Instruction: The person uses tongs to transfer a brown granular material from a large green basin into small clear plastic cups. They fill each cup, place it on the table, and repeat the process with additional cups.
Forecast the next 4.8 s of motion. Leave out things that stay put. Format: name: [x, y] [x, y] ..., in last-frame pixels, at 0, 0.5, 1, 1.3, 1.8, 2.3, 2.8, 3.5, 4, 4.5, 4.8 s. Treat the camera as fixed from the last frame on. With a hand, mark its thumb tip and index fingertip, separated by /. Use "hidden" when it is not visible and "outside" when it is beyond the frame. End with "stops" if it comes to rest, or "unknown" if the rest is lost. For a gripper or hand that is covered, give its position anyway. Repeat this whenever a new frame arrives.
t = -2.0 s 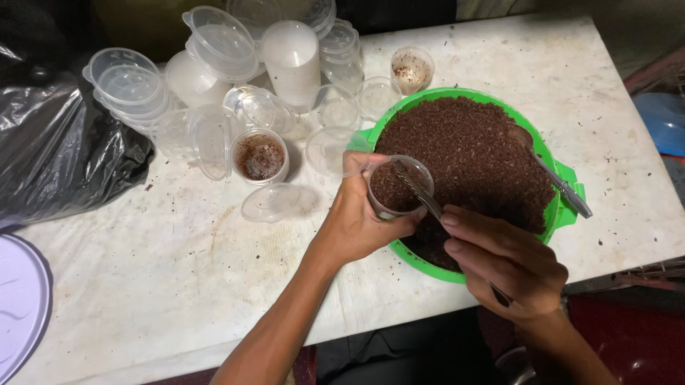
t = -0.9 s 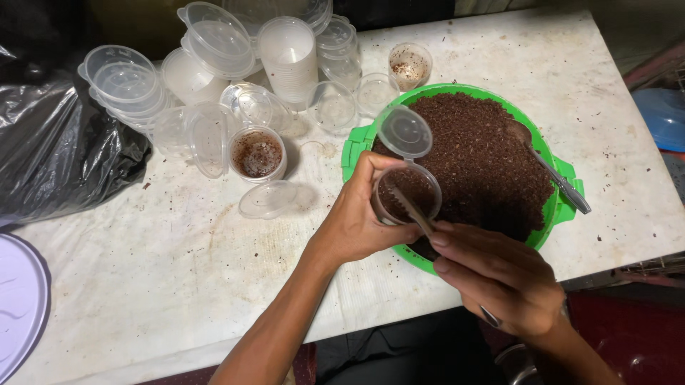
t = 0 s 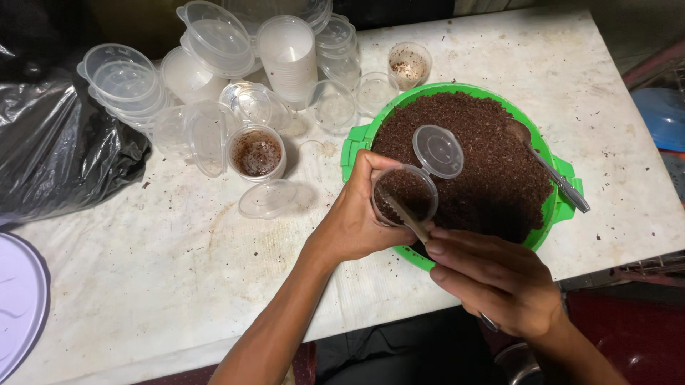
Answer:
clear lidded cup filled with brown granules: [405, 197] [406, 192] [405, 200] [406, 193] [375, 169] [387, 163] [388, 171] [400, 178] stops
serrated metal tongs: [437, 253] [460, 245] [440, 257] [470, 251] [473, 222] [460, 218] [447, 216] [439, 218] [431, 222] [445, 217] [440, 220]
left hand: [417, 236]/[395, 173] [413, 227]/[413, 149] [415, 244]/[405, 137] [423, 231]/[405, 139] [410, 183]/[366, 137] [413, 186]/[367, 124] [416, 191]/[381, 137] [425, 205]/[396, 142] stops
right hand: [437, 284]/[435, 267] [463, 274]/[463, 264] [444, 297]/[438, 279] [473, 289]/[474, 273] [476, 236]/[482, 234] [456, 225]/[461, 224] [446, 230]/[441, 225] [437, 229]/[434, 229] [431, 235]/[428, 233] [442, 230]/[441, 230] [438, 234]/[436, 231]

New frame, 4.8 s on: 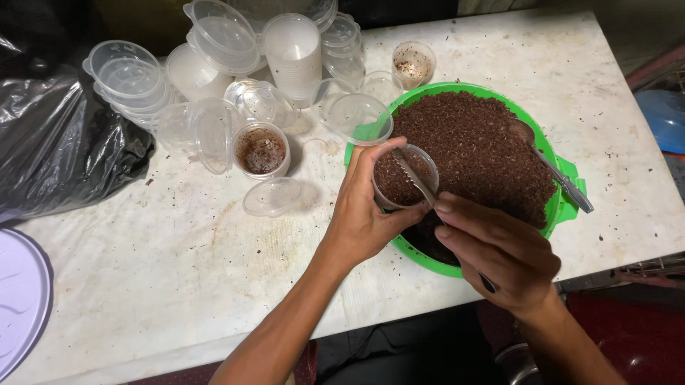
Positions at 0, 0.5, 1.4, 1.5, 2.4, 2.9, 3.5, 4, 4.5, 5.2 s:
serrated metal tongs: [444, 217] [438, 225] [479, 191] [470, 189] [482, 192] [540, 179] [464, 225] [444, 234] [441, 238] [451, 227]
left hand: [427, 207]/[402, 142] [426, 202]/[396, 140] [428, 200]/[400, 137] [428, 201]/[400, 137] [432, 213]/[413, 146] [434, 207]/[409, 141] [428, 196]/[392, 142] [427, 193]/[384, 142] [431, 196]/[391, 145] [427, 206]/[399, 145]
right hand: [442, 231]/[441, 229] [440, 240]/[431, 236] [493, 192]/[505, 181] [484, 190]/[495, 179] [496, 193]/[506, 183] [559, 187]/[573, 178] [464, 243]/[463, 239] [441, 250]/[438, 243] [444, 254]/[436, 250] [453, 243]/[451, 240]

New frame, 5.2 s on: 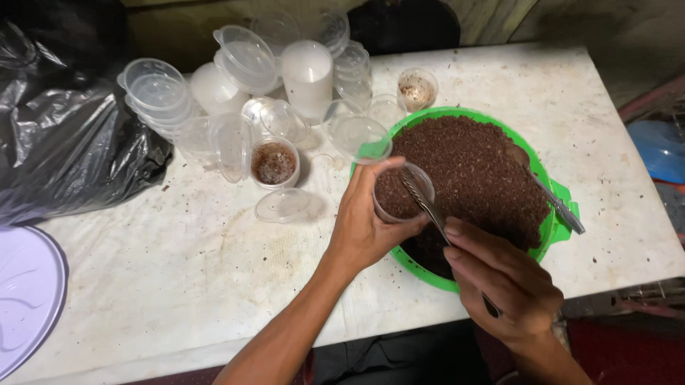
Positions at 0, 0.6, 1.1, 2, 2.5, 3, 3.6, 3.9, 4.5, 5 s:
clear lidded cup filled with brown granules: [402, 192] [403, 194] [406, 196] [445, 251] [410, 243] [443, 262] [450, 270] [451, 264] [450, 268] [428, 257]
serrated metal tongs: [448, 238] [473, 246] [490, 262] [489, 257] stops
left hand: [427, 220]/[402, 162] [431, 218]/[403, 163] [433, 221]/[409, 165] [458, 291]/[458, 208] [436, 274]/[407, 195] [443, 297]/[438, 240] [445, 296]/[443, 254] [450, 297]/[446, 246] [445, 295]/[437, 250] [422, 291]/[418, 239]
right hand: [450, 254]/[448, 251] [473, 257]/[477, 258] [492, 266]/[492, 264] [523, 221]/[530, 196] [448, 277]/[434, 244] [439, 289]/[447, 241] [444, 295]/[454, 251] [447, 291]/[457, 249] [448, 295]/[458, 253] [433, 280]/[445, 242]

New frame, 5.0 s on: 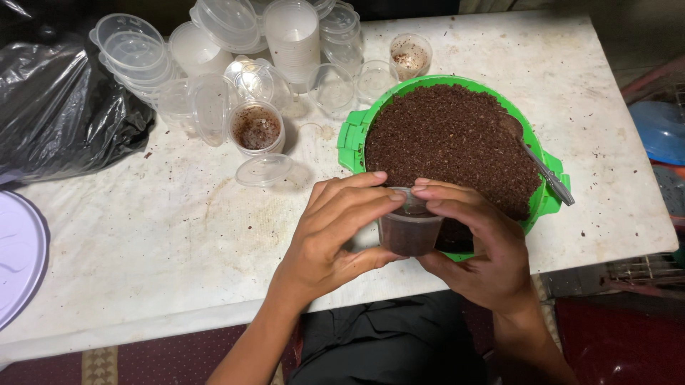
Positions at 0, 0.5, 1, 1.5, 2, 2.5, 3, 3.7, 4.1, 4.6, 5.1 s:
clear lidded cup filled with brown granules: [410, 222] [339, 225] [250, 240] [250, 242] [241, 235] [277, 240] [554, 192] [542, 174] [380, 195] [283, 220] [207, 205]
left hand: [402, 257]/[398, 203] [331, 257]/[327, 237] [243, 266]/[238, 247] [250, 269]/[210, 225] [247, 260]/[199, 213] [281, 271]/[232, 215] [576, 218]/[581, 143] [575, 194]/[567, 125] [402, 220]/[362, 157] [299, 240]/[254, 197] [223, 226]/[152, 193]
right hand: [415, 247]/[428, 208] [369, 257]/[381, 187] [267, 242]/[256, 211] [275, 244]/[263, 210] [268, 240]/[258, 209] [295, 263]/[296, 219] [533, 219]/[608, 185] [526, 203]/[590, 156] [393, 224]/[421, 157] [297, 248]/[296, 206] [229, 223]/[229, 184]

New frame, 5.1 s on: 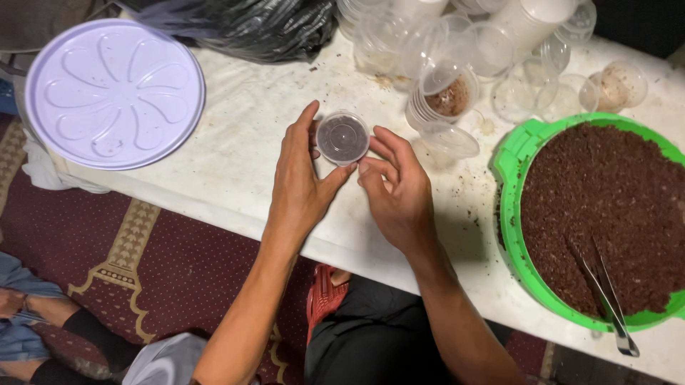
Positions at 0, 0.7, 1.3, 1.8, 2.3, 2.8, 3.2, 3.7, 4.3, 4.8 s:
clear lidded cup filled with brown granules: [342, 139] [338, 115] stops
clear lidded cup with brown residue: [445, 94] [445, 94] [445, 94] [450, 96] [493, 77] [561, 169] [603, 237] [638, 293] [624, 268] [621, 247]
left hand: [356, 167]/[314, 104] [338, 149]/[298, 70] [359, 146]/[352, 104] [408, 140]/[424, 107] [430, 138]/[433, 114] [462, 225]/[467, 176] [587, 276]/[572, 213] [601, 319]/[645, 216] [618, 310]/[626, 184] [611, 287]/[659, 192]
right hand: [367, 168]/[379, 130] [365, 149]/[375, 104] [477, 165]/[478, 148] [458, 133]/[454, 115] [509, 110]/[491, 98] [577, 210]/[570, 197] [600, 279]/[615, 261] outside outside/[662, 232] outside

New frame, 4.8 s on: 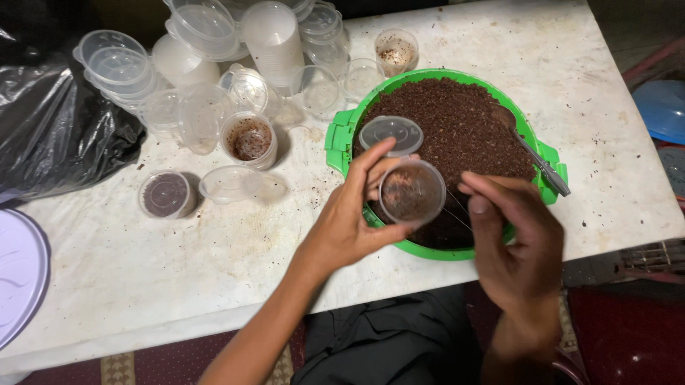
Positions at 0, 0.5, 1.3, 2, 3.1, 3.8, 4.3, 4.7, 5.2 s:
serrated metal tongs: [462, 217] [471, 217] [518, 196] [520, 200] [490, 192] [467, 195] [460, 186] [454, 205] [460, 202]
clear lidded cup with brown residue: [411, 192] [412, 159] [401, 163] [430, 157] [424, 167] [427, 167] [419, 167] stops
left hand: [420, 229]/[393, 140] [418, 193]/[395, 114] [405, 195]/[385, 117] [425, 195]/[422, 104] [425, 200]/[407, 122] [424, 198]/[407, 122] [408, 198]/[407, 118] [399, 200]/[404, 114] [407, 195]/[410, 119]
right hand: [479, 197]/[467, 176] [498, 243]/[493, 224] [514, 194]/[524, 186] [513, 197]/[523, 188] [483, 186]/[487, 180] [459, 198]/[465, 195] [457, 193]/[450, 189] [451, 218]/[440, 206] [458, 201]/[454, 193]

